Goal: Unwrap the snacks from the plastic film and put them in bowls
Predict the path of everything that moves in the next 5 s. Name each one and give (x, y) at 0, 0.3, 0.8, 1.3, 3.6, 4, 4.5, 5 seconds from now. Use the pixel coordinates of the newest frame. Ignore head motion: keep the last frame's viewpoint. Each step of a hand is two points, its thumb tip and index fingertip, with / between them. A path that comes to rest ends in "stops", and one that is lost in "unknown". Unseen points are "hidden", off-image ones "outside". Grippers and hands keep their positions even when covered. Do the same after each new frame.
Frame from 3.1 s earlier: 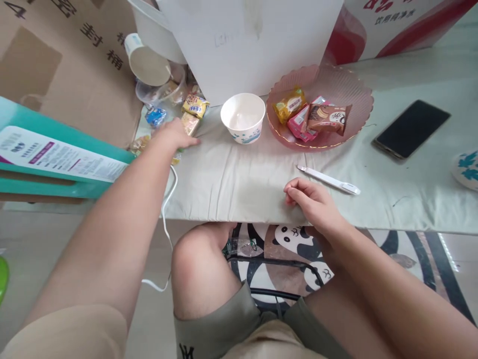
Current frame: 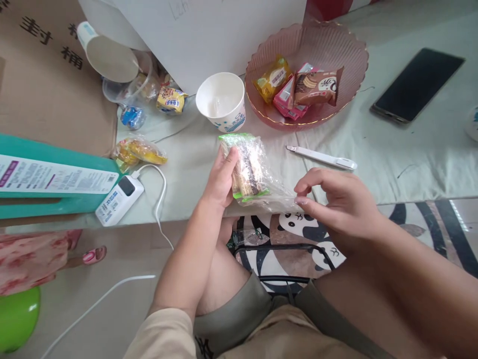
green-edged cracker packets: (246, 170) (257, 182) (262, 214) (278, 175) (353, 92) (279, 107) stops
clear plastic film: (260, 182) (268, 205) (261, 226) (283, 169) (210, 191) (215, 182) (227, 195) (237, 207)
left hand: (236, 143)/(242, 141) (252, 152)/(267, 153) (278, 197)/(286, 190) (286, 170)/(267, 155) (103, 148)/(139, 160) (140, 141)/(171, 161) unknown
right hand: (295, 196)/(296, 198) (290, 188)/(287, 167) (313, 156)/(310, 162) (274, 189)/(291, 150) (310, 131)/(331, 77) (299, 93)/(306, 64) (258, 193)/(258, 153) (252, 195)/(244, 179)

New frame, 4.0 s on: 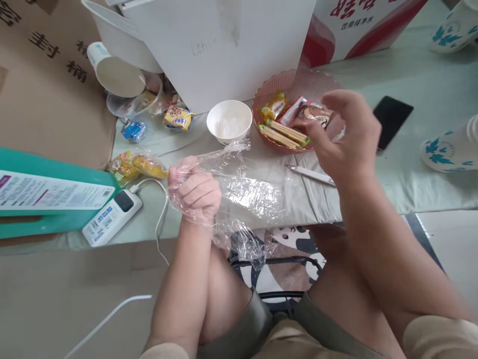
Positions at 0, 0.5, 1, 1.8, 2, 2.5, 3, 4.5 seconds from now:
clear plastic film: (232, 199) (241, 211) (250, 223) (276, 183) (272, 188) (270, 183) (270, 183) (284, 173)
right hand: (306, 128)/(312, 108) (269, 209)/(268, 173) (265, 212)/(256, 196) (322, 166)/(299, 189) (335, 157)/(309, 172) (333, 159)/(319, 163) (350, 161)/(333, 180) (298, 175)/(296, 172)

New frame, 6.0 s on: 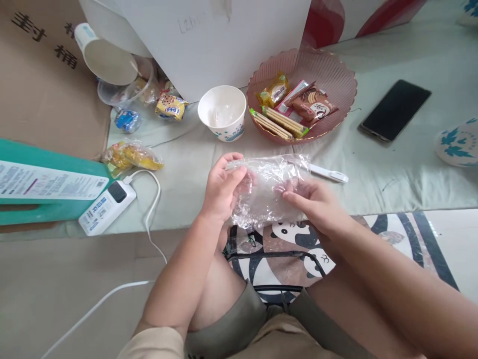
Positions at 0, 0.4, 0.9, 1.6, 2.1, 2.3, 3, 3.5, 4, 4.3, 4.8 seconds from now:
clear plastic film: (267, 189) (274, 182) (273, 186) (231, 154) (230, 116) (229, 116) (224, 112) stops
white utility knife: (321, 172) (321, 172) (321, 172) (321, 172) (321, 172) (321, 172) (321, 172) (312, 167) (300, 179) (276, 190) (305, 172)
yellow snack packet: (145, 158) (145, 158) (145, 158) (145, 158) (143, 157) (142, 157) (139, 156) (223, 171) (243, 170) (255, 172) (241, 170)
clear plastic film: (145, 156) (145, 156) (145, 156) (145, 156) (144, 155) (143, 155) (142, 154) (225, 170) (243, 166) (256, 170) (243, 166)
left hand: (248, 166)/(243, 165) (262, 180)/(259, 173) (248, 181)/(252, 167) (231, 156)/(221, 146) (242, 114)/(235, 107) (239, 130)/(238, 122) (164, 159)/(144, 147) (215, 172)/(202, 154) (248, 179)/(238, 158) (261, 179)/(254, 164) (239, 166)/(230, 150)
right hand: (282, 191)/(289, 194) (295, 180)/(291, 171) (288, 186)/(293, 167) (291, 180)/(293, 179) (286, 184)/(286, 186) (284, 182)/(284, 187) (276, 185)/(279, 191) (313, 174)/(315, 163) (298, 185)/(294, 195) (273, 194)/(274, 209) (303, 178)/(304, 183)

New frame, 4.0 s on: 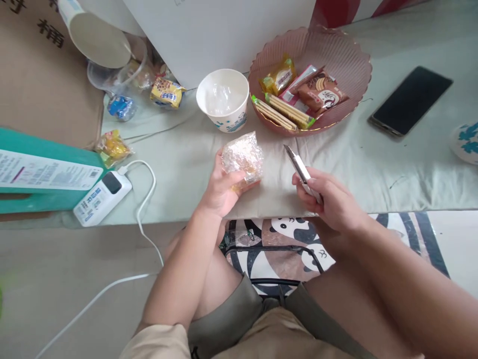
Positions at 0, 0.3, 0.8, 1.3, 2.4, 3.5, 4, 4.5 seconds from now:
white utility knife: (303, 174) (277, 185) (308, 167) (317, 176) stops
yellow snack packet: (242, 163) (255, 164) (239, 162) (267, 177) (255, 185) (264, 186) (259, 186) (254, 183)
clear plastic film: (242, 159) (256, 162) (240, 157) (271, 174) (262, 183) (256, 189) (246, 185) (262, 171)
left hand: (247, 173)/(237, 150) (261, 173)/(254, 157) (238, 158)/(228, 140) (264, 176)/(255, 159) (225, 179)/(222, 160) (231, 162)/(230, 174) (204, 151)/(201, 160) (246, 181)/(248, 173)
right hand: (300, 180)/(296, 190) (273, 189)/(274, 204) (306, 173)/(306, 178) (303, 185)/(293, 184) (303, 186)/(296, 171) (269, 202)/(252, 190) (265, 208)/(251, 196) (263, 207)/(249, 192)

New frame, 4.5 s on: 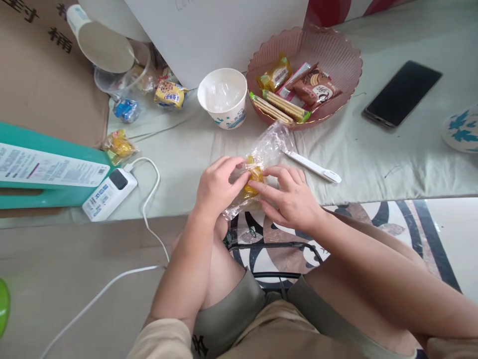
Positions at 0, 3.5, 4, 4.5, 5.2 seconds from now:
yellow snack packet: (253, 177) hidden hidden (272, 69) (272, 69)
clear plastic film: (260, 165) (233, 169) (234, 171) (245, 178) (253, 164)
left hand: (245, 173)/(247, 166) (182, 158)/(203, 165) (192, 153)/(210, 165) (222, 150)/(214, 170) (220, 160)/(210, 153)

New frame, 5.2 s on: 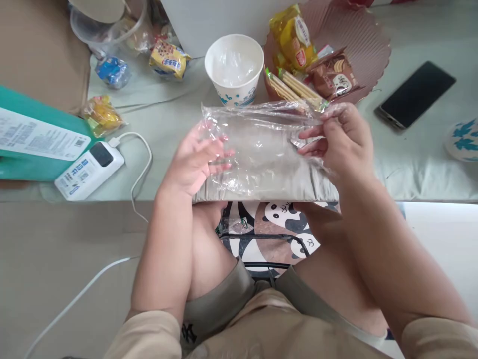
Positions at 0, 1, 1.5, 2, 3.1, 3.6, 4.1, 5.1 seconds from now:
clear plastic film: (261, 150) (276, 157) (279, 166) (273, 165) (271, 157) (280, 167) (258, 165) (276, 170)
left hand: (227, 141)/(214, 132) (207, 122)/(226, 149) (227, 150)/(224, 144) (215, 120)/(201, 131) (213, 146)/(208, 136) (218, 127)/(211, 135) (234, 150)/(223, 127) (264, 151)/(258, 148)
right hand: (317, 116)/(319, 121) (338, 126)/(336, 120) (344, 144)/(339, 133) (336, 145)/(332, 137) (334, 153)/(331, 153) (361, 132)/(354, 142) (340, 155)/(348, 135) (291, 159)/(291, 161)

